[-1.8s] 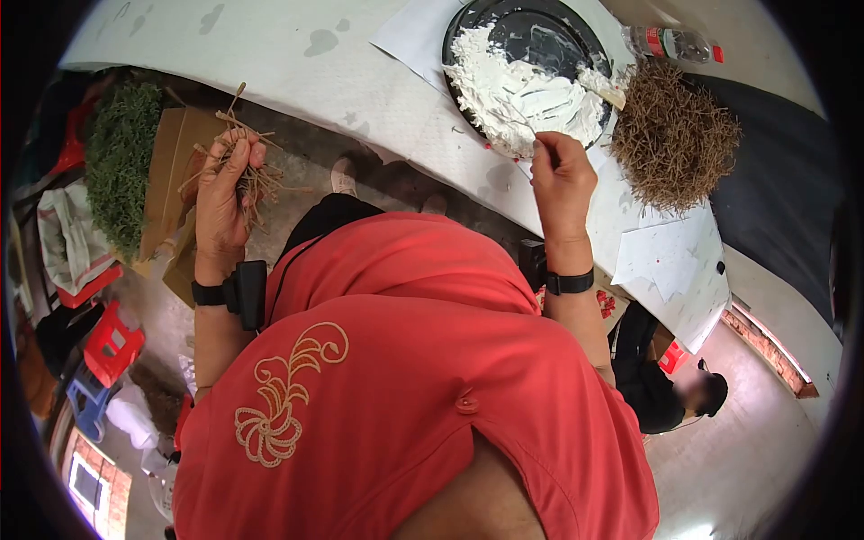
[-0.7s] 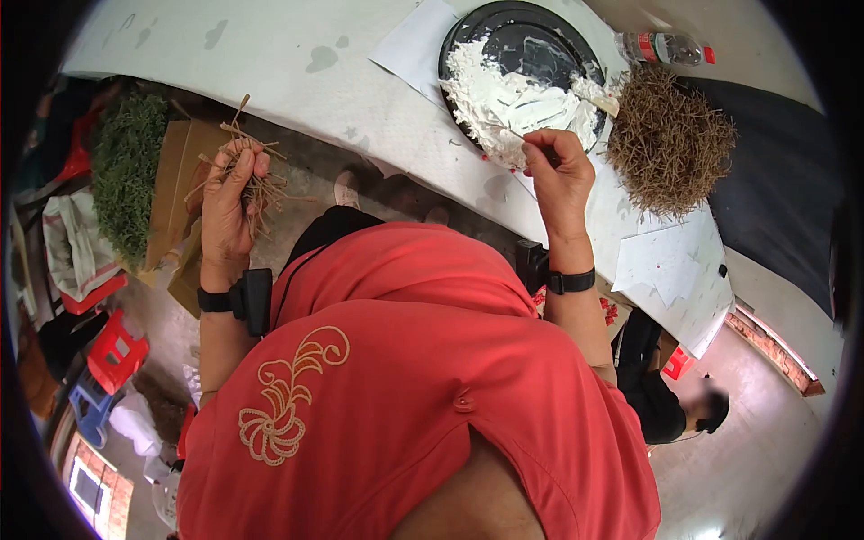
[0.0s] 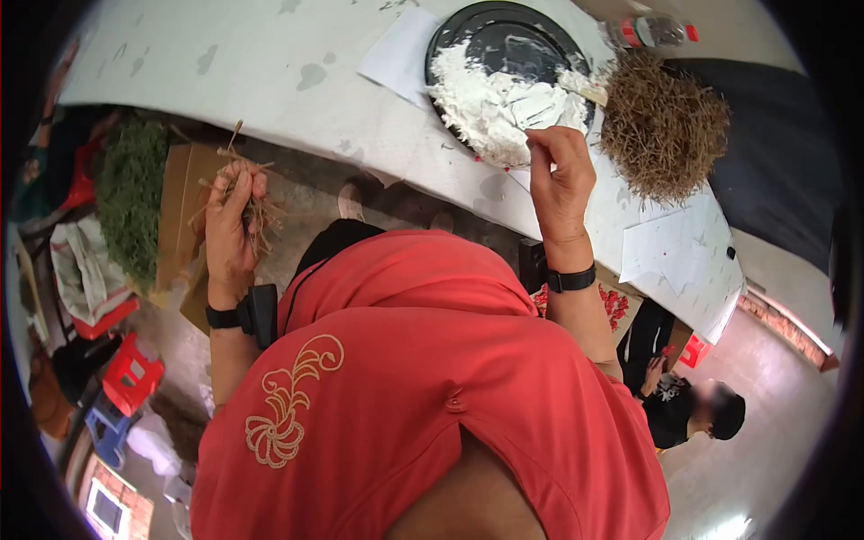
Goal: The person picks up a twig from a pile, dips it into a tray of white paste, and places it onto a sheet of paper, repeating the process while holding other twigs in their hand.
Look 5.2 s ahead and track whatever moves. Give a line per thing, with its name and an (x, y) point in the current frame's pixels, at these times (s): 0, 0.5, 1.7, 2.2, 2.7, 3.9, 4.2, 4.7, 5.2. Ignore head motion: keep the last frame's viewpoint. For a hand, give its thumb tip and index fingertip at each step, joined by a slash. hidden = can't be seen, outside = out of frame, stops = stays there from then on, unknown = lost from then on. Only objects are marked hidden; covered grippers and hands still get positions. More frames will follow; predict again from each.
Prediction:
bunch of brown twigs: (246, 197) (315, 169) (452, 227) (464, 169) (412, 169) (361, 143) (269, 132) (281, 140) (283, 142)
small branched twig: (512, 121) (639, 194) (672, 260) (675, 258) (683, 251) hidden hidden hidden hidden
small branched twig: hidden hidden hidden hidden (461, 152) (529, 129) (512, 127) (509, 130) (521, 144)
left hand: (244, 172)/(252, 167) (311, 139)/(321, 125) (463, 188)/(456, 175) (488, 145)/(480, 143) (449, 159)/(445, 165) (386, 124)/(386, 124) (268, 91)/(281, 89) (280, 102)/(288, 102) (281, 105)/(288, 104)
right hand: (536, 146)/(531, 139) (623, 205)/(627, 199) (664, 267)/(668, 266) (653, 244)/(655, 235) (501, 158)/(491, 129) (551, 150)/(552, 142) (536, 145)/(535, 138) (541, 146)/(537, 137) (542, 163)/(541, 155)

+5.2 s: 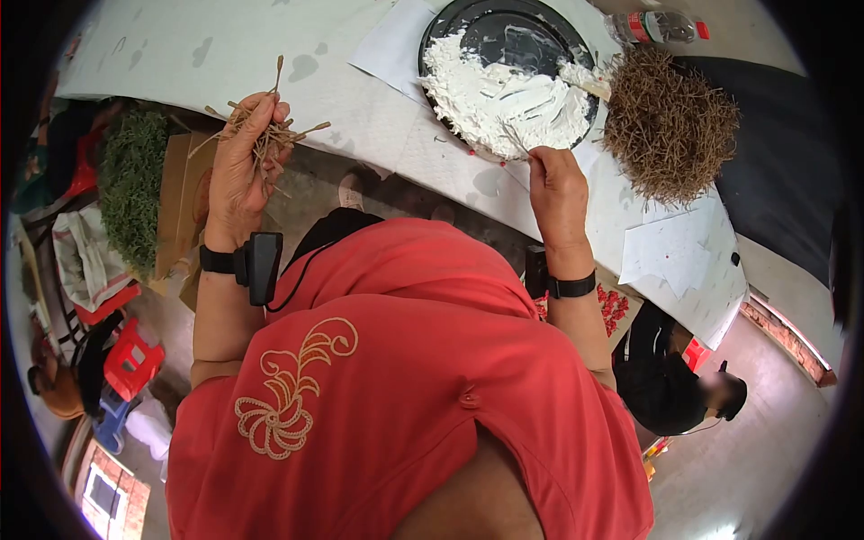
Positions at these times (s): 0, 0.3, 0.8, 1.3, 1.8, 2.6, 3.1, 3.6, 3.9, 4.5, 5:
bunch of brown twigs: (266, 136) (268, 139) (258, 146) (253, 151) (256, 156) (250, 158) (252, 156) (253, 153) (251, 151) (253, 147) (250, 143)
small branched twig: (516, 138) (513, 136) (521, 138) (544, 122) (523, 145) (528, 144) (537, 148) (530, 148) (544, 125) (546, 123) (586, 136)
left hand: (264, 100)/(271, 98) (264, 102)/(272, 100) (253, 109)/(260, 108) (246, 117)/(254, 114) (247, 121)/(255, 120) (239, 125)/(247, 121) (242, 123)/(249, 119) (246, 119)/(252, 116) (242, 119)/(250, 116) (244, 114)/(252, 109) (248, 109)/(255, 100)
right hand: (538, 158)/(537, 150) (535, 157)/(533, 148) (549, 159)/(543, 148) (564, 154)/(564, 146) (543, 164)/(542, 160) (544, 169)/(534, 157) (561, 153)/(558, 152) (546, 159)/(550, 157) (559, 157)/(560, 150) (558, 160)/(556, 153) (602, 173)/(605, 170)

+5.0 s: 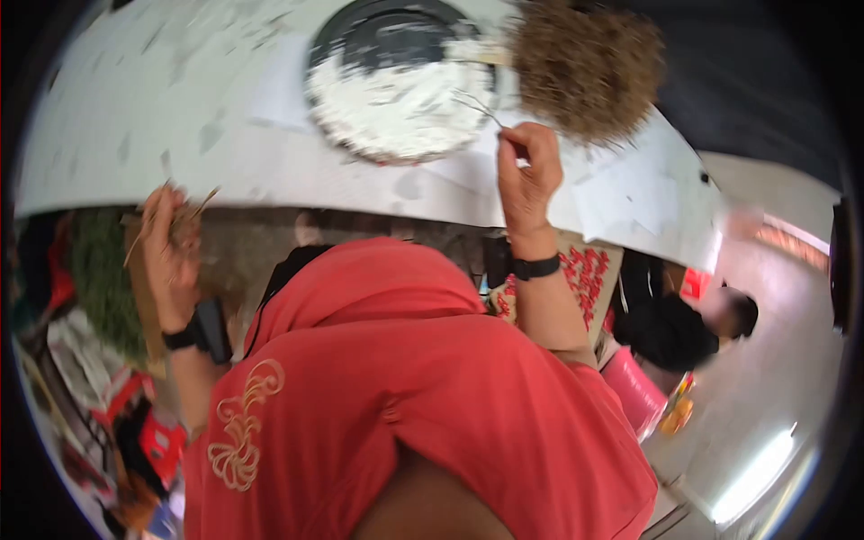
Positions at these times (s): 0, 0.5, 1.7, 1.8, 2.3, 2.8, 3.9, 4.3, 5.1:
bunch of brown twigs: (175, 227) (241, 205) (285, 214) (272, 221) (232, 247) (232, 251) (203, 265) stops
small branched twig: (481, 109) (643, 198) (622, 199) stops
small branched twig: hidden hidden (324, 201) (314, 204) (431, 120) (424, 134) (382, 117) (385, 138) (403, 135)
left hand: (164, 198)/(168, 187) (231, 161)/(240, 160) (314, 200)/(313, 201) (302, 209)/(302, 210) (252, 231)/(254, 232) (248, 235)/(250, 235) (214, 241)/(215, 239) (214, 237)/(216, 236) unknown
right hand: (511, 140)/(511, 137) (638, 207)/(640, 207) (369, 194)/(342, 184) (357, 200)/(332, 191) (456, 145)/(452, 133) (447, 153)/(441, 148) (415, 137)/(410, 130) (411, 147)/(403, 141) (426, 146)/(425, 140)

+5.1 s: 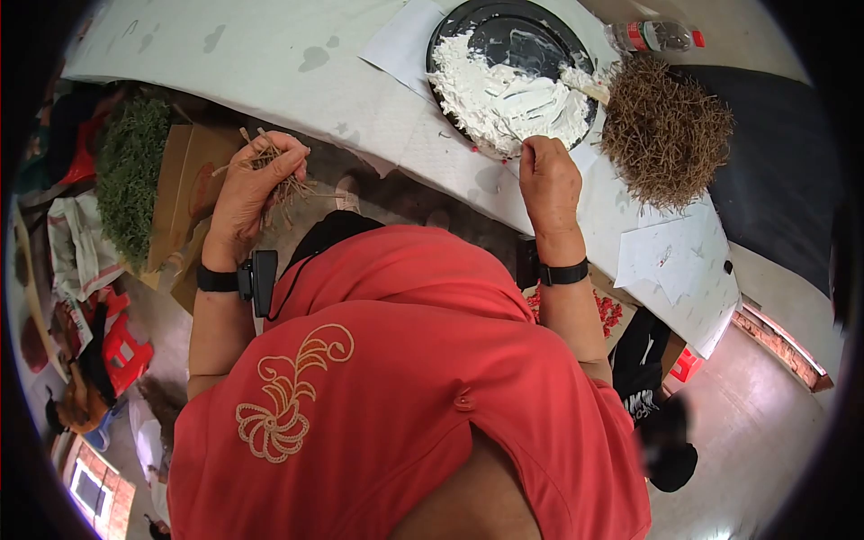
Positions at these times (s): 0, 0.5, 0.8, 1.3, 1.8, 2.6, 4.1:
small branched twig: (512, 130) (534, 100) (509, 136) (513, 130) (498, 139) (507, 134) (520, 134)
right hand: (529, 147)/(530, 141) (553, 131)/(555, 122) (528, 149)/(528, 145) (534, 147)/(536, 142) (519, 158)/(515, 152) (525, 146)/(528, 146) (543, 146)/(542, 143)

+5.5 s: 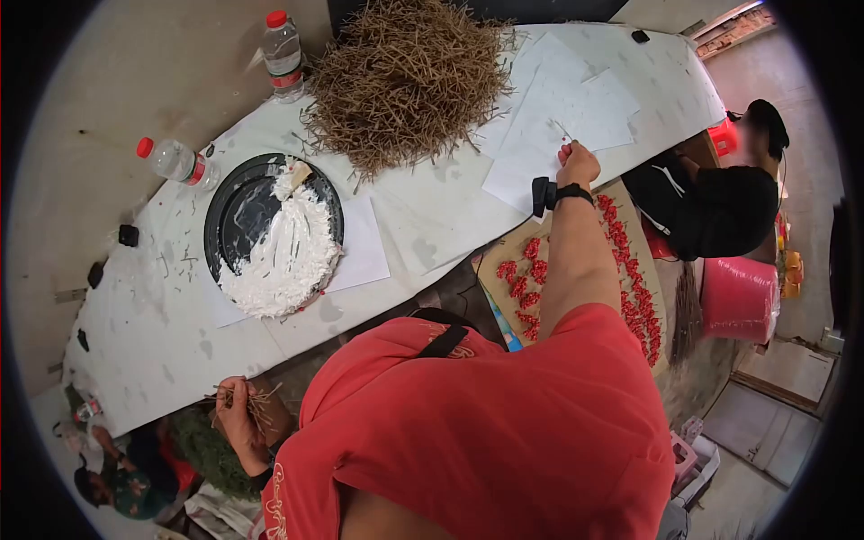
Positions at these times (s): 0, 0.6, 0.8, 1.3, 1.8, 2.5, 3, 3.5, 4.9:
bunch of brown twigs: (250, 402) (244, 388) (242, 374) (241, 384) (263, 388) (290, 368) (291, 377) (280, 342) (301, 394)
small branched twig: hidden hidden hidden (248, 365) (558, 133) (563, 127) (552, 125) hidden hidden
left hand: (239, 380)/(240, 382) (243, 366)/(244, 364) (245, 360)/(248, 357) (252, 368)/(255, 368) (264, 359)/(266, 364) (290, 343)/(288, 345) (291, 355)/(287, 354) (295, 320)/(295, 324) (305, 372)/(305, 376)
right hand: (573, 140)/(573, 141) (496, 160)/(492, 156) (318, 271)/(306, 259) (255, 357)/(247, 349) (560, 145)/(566, 145) (565, 140)/(568, 147) (558, 137)/(561, 141) (566, 132)/(575, 123) (572, 132)/(574, 128)

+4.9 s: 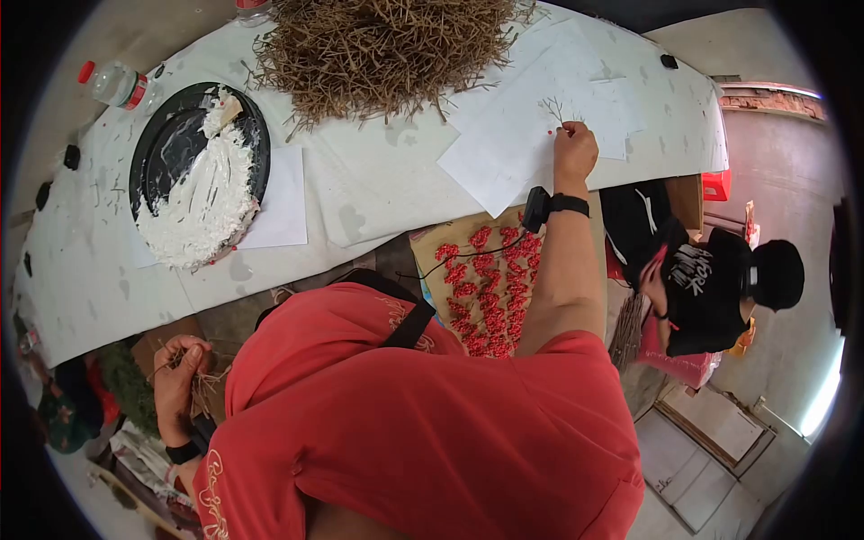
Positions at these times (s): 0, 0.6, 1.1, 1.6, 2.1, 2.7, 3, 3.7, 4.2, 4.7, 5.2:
bunch of brown twigs: (192, 369) (191, 368) (191, 369) (191, 370) (192, 373) (196, 378) (197, 378) (192, 378) (155, 374) (131, 386) (125, 373)
small branched twig: (553, 111) (561, 118) (537, 105) (553, 104) (551, 109) (539, 115) (546, 116) (537, 117) (257, 213) (182, 239) (181, 256)
right hand: (562, 129)/(567, 126) (566, 135)/(568, 133) (548, 122)/(547, 121) (558, 122)/(553, 122) (557, 124)/(553, 125) (552, 125)/(553, 125) (556, 127)/(557, 125) (544, 136)/(542, 134) (286, 232)/(282, 221) (195, 253)/(192, 245) (195, 266)/(189, 261)

